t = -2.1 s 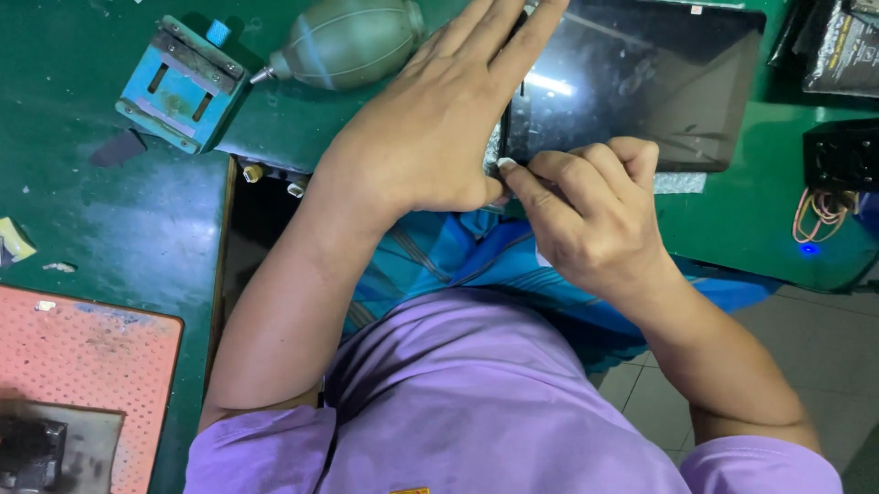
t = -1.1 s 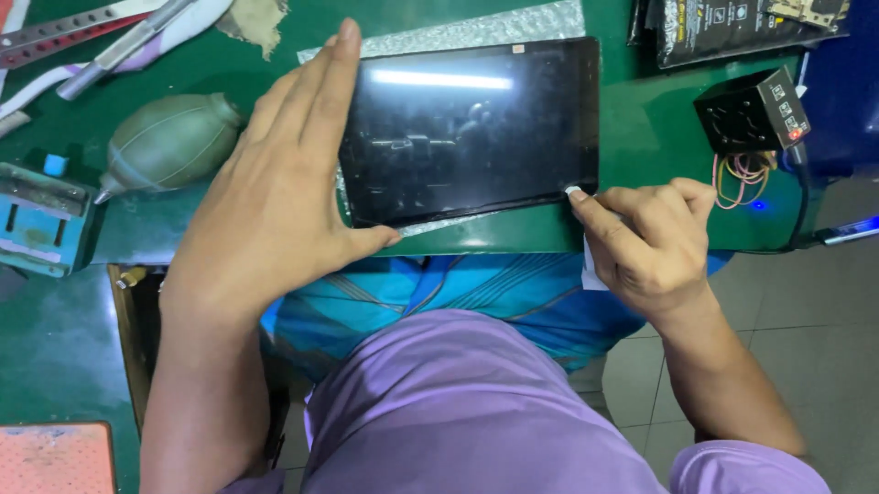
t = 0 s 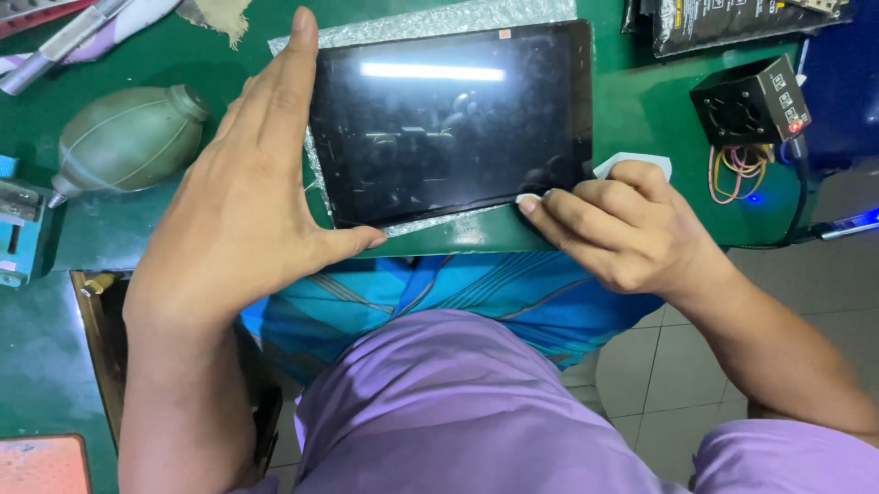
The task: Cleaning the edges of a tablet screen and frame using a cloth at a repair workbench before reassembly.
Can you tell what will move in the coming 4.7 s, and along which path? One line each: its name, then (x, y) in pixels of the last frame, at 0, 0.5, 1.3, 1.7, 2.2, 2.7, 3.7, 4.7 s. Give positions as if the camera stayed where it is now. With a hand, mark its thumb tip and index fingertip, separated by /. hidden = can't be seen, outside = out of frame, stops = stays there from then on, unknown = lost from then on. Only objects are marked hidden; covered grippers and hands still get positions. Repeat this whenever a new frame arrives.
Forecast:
white cleaning cloth: (625, 172) (608, 156) (597, 149) (599, 147) (579, 142) (552, 142) (585, 150) (585, 144)
left hand: (384, 245)/(299, 16) (382, 246)/(295, 21) (380, 252)/(283, 22) (380, 248)/(284, 22) (380, 252)/(288, 26) stops
right hand: (540, 196)/(527, 199) (523, 199)/(502, 201) (532, 193)/(507, 196) (527, 202)/(504, 199) (478, 215)/(466, 214) (463, 219)/(452, 218) (528, 199)/(504, 204) (521, 201)/(505, 205)

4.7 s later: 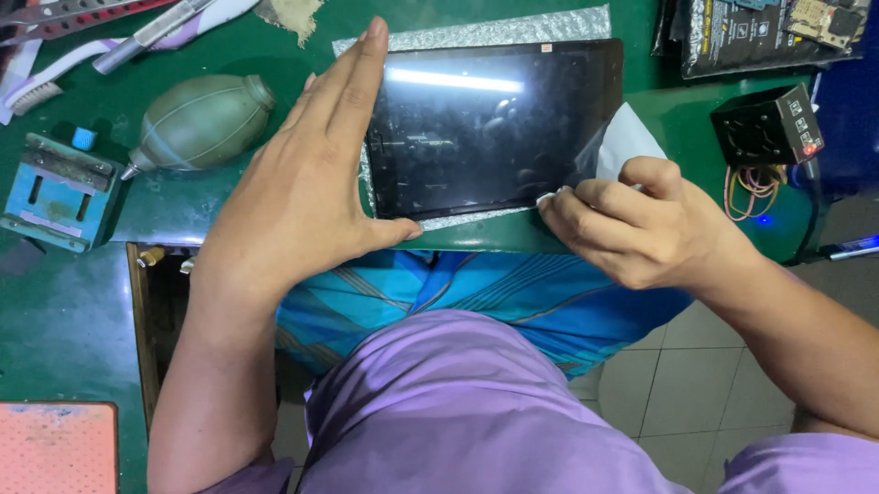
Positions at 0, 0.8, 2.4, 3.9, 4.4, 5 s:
white cleaning cloth: (625, 148) (627, 145) (727, 158) (620, 224) (660, 184) (654, 175)
right hand: (560, 199)/(544, 202) (573, 192)/(549, 198) (654, 210)/(644, 201) (598, 191)/(596, 200) (599, 207)/(585, 201) (598, 197)/(576, 200)

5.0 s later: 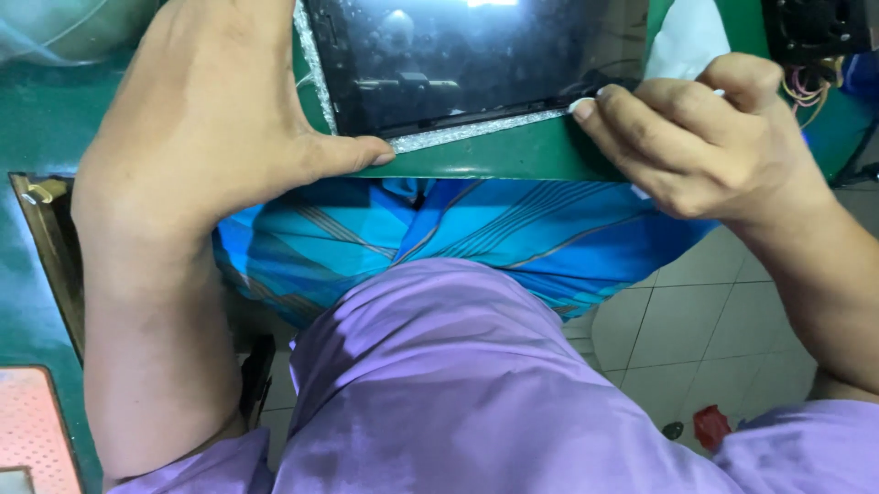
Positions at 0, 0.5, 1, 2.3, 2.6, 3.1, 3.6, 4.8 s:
white cleaning cloth: (683, 58) (723, 47) (724, 51) (599, 187) (566, 191) (551, 200) (531, 206) (539, 142)
left hand: (381, 155)/outside (383, 162)/outside (385, 160)/outside (388, 162)/outside (391, 161)/outside (398, 164)/outside (399, 170)/outside (396, 158)/outside
right hand: (607, 95)/(579, 100) (662, 101)/(617, 93) (587, 96)/(596, 99) (532, 113)/(589, 94) (502, 120)/(557, 103) (480, 124)/(529, 113) (455, 129)/(505, 122) (572, 112)/(569, 94)

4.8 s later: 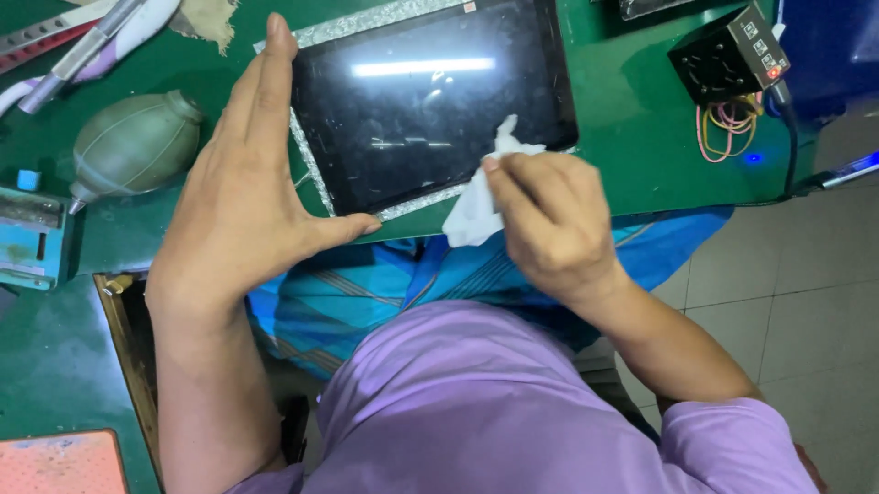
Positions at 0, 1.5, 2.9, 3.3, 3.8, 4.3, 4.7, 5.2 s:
white cleaning cloth: (481, 199) (567, 228) (559, 227) (567, 219) (521, 225) (508, 235) (502, 211) (492, 216)
left hand: (372, 225)/(271, 19) (374, 227)/(259, 17) (372, 228)/(264, 29) (374, 229)/(267, 29) (374, 229)/(266, 32) (375, 228)/(266, 35) (377, 230)/(265, 38) (378, 234)/(257, 39)
right hand: (503, 173)/(496, 161) (572, 167)/(572, 160) (583, 163)/(562, 155) (547, 177)/(572, 158) (527, 157)/(526, 156) (495, 162)/(489, 169) (480, 168)/(475, 174) (473, 178)/(456, 175)

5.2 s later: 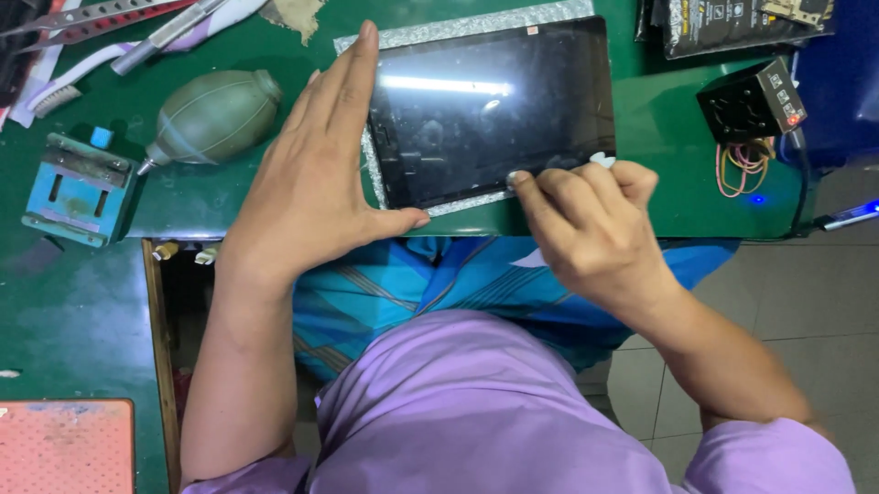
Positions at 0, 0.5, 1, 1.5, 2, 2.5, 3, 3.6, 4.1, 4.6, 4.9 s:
white cleaning cloth: (547, 220) (547, 207) (533, 237) (538, 214) (523, 204) (581, 176) (600, 167) (588, 175) (571, 196) (653, 171) (662, 221)
right hand: (532, 183)/(518, 177) (521, 193)/(509, 180) (531, 188)/(515, 179) (508, 205)/(495, 187) (484, 202)/(477, 188) (521, 197)/(512, 179) (536, 194)/(523, 181) (519, 201)/(508, 183) (497, 212)/(490, 184) (561, 185)/(567, 174) (620, 161)/(632, 163)

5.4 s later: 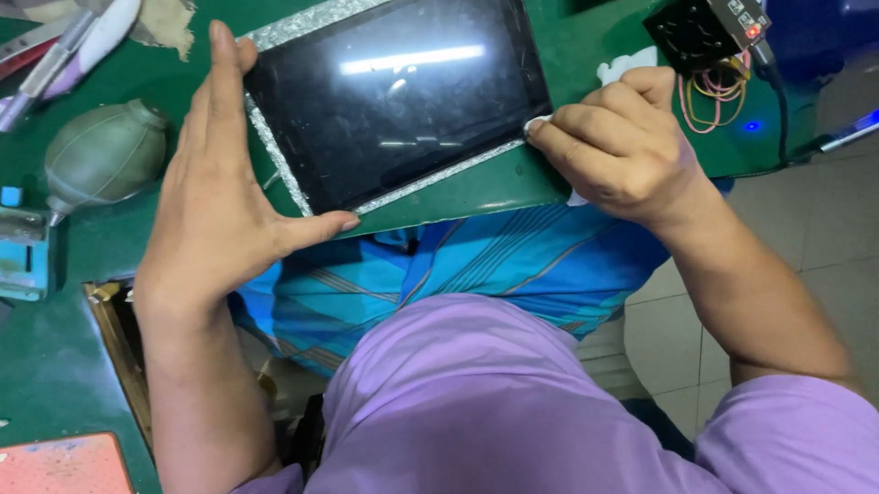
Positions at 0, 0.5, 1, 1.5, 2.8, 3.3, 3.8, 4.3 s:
white cleaning cloth: (618, 82) (635, 86) (592, 91) (571, 187) (552, 201) stops
right hand: (547, 123)/(535, 125) (550, 121)/(543, 123) (511, 141)/(502, 143) (531, 117)/(547, 120) (514, 124)/(522, 133) (509, 124)/(516, 133) (509, 124)/(516, 130) (530, 115)/(531, 126)

